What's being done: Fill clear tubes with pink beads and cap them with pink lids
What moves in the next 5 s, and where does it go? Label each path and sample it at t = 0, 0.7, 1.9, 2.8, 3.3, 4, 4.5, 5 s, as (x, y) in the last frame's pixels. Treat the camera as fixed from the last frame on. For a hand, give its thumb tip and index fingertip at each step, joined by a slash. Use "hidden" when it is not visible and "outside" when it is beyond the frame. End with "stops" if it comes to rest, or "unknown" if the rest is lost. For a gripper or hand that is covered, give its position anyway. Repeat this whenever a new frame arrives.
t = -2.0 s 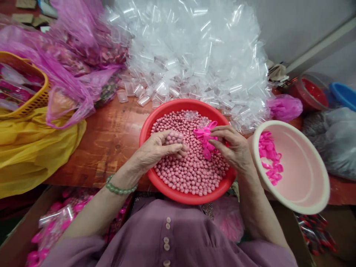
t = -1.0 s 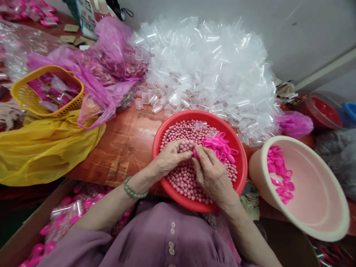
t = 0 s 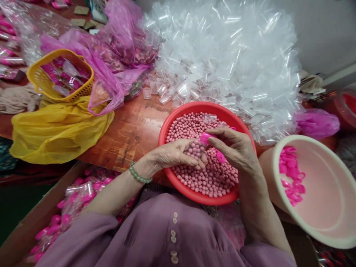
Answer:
clear tube for pink beads: (196, 149) (196, 146) (191, 140) (192, 139) (193, 137) (193, 150) (105, 191) hidden
pink lid with loop: (205, 139) (203, 141) (194, 126) (196, 127) (197, 126) (194, 138) (109, 180) hidden
left hand: (203, 166)/(207, 154) (204, 155)/(208, 147) (191, 130)/(198, 139) (192, 129)/(199, 135) (186, 122)/(202, 131) (195, 128)/(203, 142) (106, 174)/(115, 179) (109, 180)/(116, 175)
right hand: (208, 139)/(203, 133) (206, 141)/(201, 142) (197, 126)/(196, 123) (182, 144)/(194, 122) (186, 141)/(197, 117) (185, 155)/(190, 131) (203, 139)/(201, 135) (220, 141)/(219, 140)

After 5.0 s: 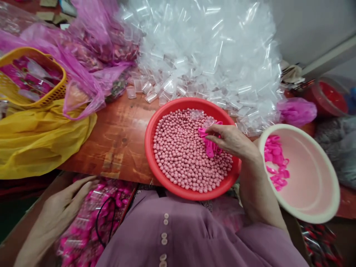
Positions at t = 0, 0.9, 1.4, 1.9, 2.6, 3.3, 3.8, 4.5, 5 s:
clear tube for pink beads: hidden hidden hidden (149, 97) (173, 124) (182, 115) (183, 131) (184, 135) (186, 136)
clear tube for pink beads: hidden hidden hidden hidden (182, 129) (191, 125) (182, 124) stops
left hand: (94, 188)/(101, 181) (159, 102)/(160, 95) (169, 104)/(171, 105) (157, 98)/(150, 98) (178, 127)/(179, 121) (181, 119)/(181, 117) (180, 137)/(180, 141) (186, 144)/(194, 138) (191, 139)/(194, 140)
right hand: (207, 136)/(206, 135) (208, 135)/(209, 136) (208, 125)/(208, 123) (211, 114)/(209, 107) (184, 133)/(180, 117) (194, 112)/(187, 106) (201, 118)/(196, 116) (208, 124)/(205, 128) (202, 134)/(202, 132)

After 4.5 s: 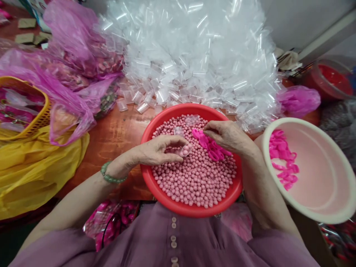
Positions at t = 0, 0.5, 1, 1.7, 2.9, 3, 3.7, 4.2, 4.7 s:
clear tube for pink beads: (181, 150) (182, 153) (180, 158) (175, 162) (165, 145) (167, 146) (170, 147) (172, 154) (171, 150)
pink lid with loop: (199, 134) (195, 134) (192, 133) (190, 155) (182, 146) (184, 147) (185, 142) (171, 140) (171, 139)
left hand: (183, 159)/(191, 151) (187, 157)/(191, 155) (190, 164)/(185, 163) (189, 179)/(189, 166) (178, 146)/(174, 146) (181, 150)/(178, 149) (178, 156)/(181, 146) (176, 154)/(179, 153) (174, 148)/(179, 148)
right hand: (205, 132)/(203, 135) (201, 141)/(201, 139) (200, 142)/(195, 136) (179, 169)/(186, 160) (191, 147)/(196, 140) (191, 145)/(196, 140) (187, 143)/(188, 134) (173, 139)/(170, 133) (168, 158)/(167, 134)

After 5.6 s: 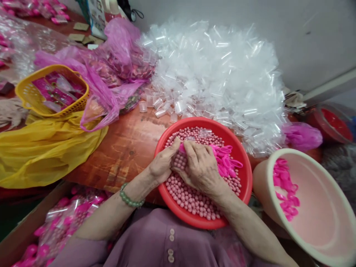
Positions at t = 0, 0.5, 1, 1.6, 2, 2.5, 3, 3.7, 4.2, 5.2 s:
clear tube for pink beads: (191, 142) (191, 142) (188, 141) (188, 158) (193, 161) (195, 155) (191, 155) (188, 146) (184, 147) (190, 152)
pink lid with loop: (183, 148) (167, 175) hidden hidden hidden hidden hidden hidden hidden hidden
pink lid with loop: hidden hidden hidden hidden hidden (213, 147) (212, 147) (205, 146) (195, 151) (201, 148)
left hand: (185, 139)/(197, 148) (163, 174)/(164, 166) (96, 209)/(95, 204) (176, 173)/(189, 166) (191, 164)/(197, 158) (201, 162)/(200, 158) (198, 161)/(196, 158) (200, 150)/(196, 147) (195, 150)/(195, 147) (199, 158)/(198, 160)
right hand: (175, 165)/(181, 142) (171, 190)/(158, 178) (186, 146)/(185, 140) (187, 162)/(187, 161) (189, 156)/(188, 160) (215, 148)/(215, 147) (214, 145)/(211, 145) (217, 140)/(215, 132) (196, 154)/(187, 143) (201, 151)/(199, 145)

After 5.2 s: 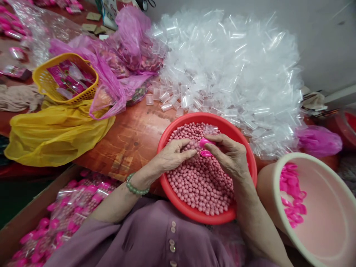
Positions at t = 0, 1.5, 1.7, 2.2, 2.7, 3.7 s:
clear tube for pink beads: (193, 146) (193, 146) (193, 145) (190, 142) (189, 144) (204, 142)
pink lid with loop: (205, 143) (204, 133) (198, 134) (195, 133) (193, 134) (213, 133)
left hand: (202, 153)/(200, 155) (198, 147)/(199, 147) (199, 151)/(200, 145) (197, 145)/(197, 142) (196, 145)/(198, 144) (182, 124)/(199, 145)
right hand: (204, 146)/(203, 139) (205, 133)/(206, 129) (199, 134)/(200, 130) (185, 149)/(194, 128) (184, 149)/(192, 127) (186, 150)/(202, 124)

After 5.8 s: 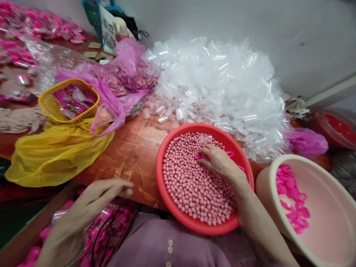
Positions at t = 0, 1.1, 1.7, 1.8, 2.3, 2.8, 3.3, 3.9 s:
clear tube for pink beads: hidden (178, 140) (179, 155) (180, 159) (187, 166) (191, 164) (193, 161) (192, 154)
left hand: (141, 164)/(144, 166) (175, 144)/(178, 136) (169, 152)/(185, 143) (169, 152)/(183, 144) (186, 179)/(186, 173) (193, 170)/(190, 169) (195, 166)/(194, 164) (194, 157)/(194, 152)
right hand: (198, 159)/(198, 155) (188, 154)/(188, 143) (181, 162)/(176, 151) (181, 165)/(177, 158) (191, 173)/(189, 170) (189, 166)/(199, 173) (194, 157)/(196, 166) (207, 153)/(209, 151)

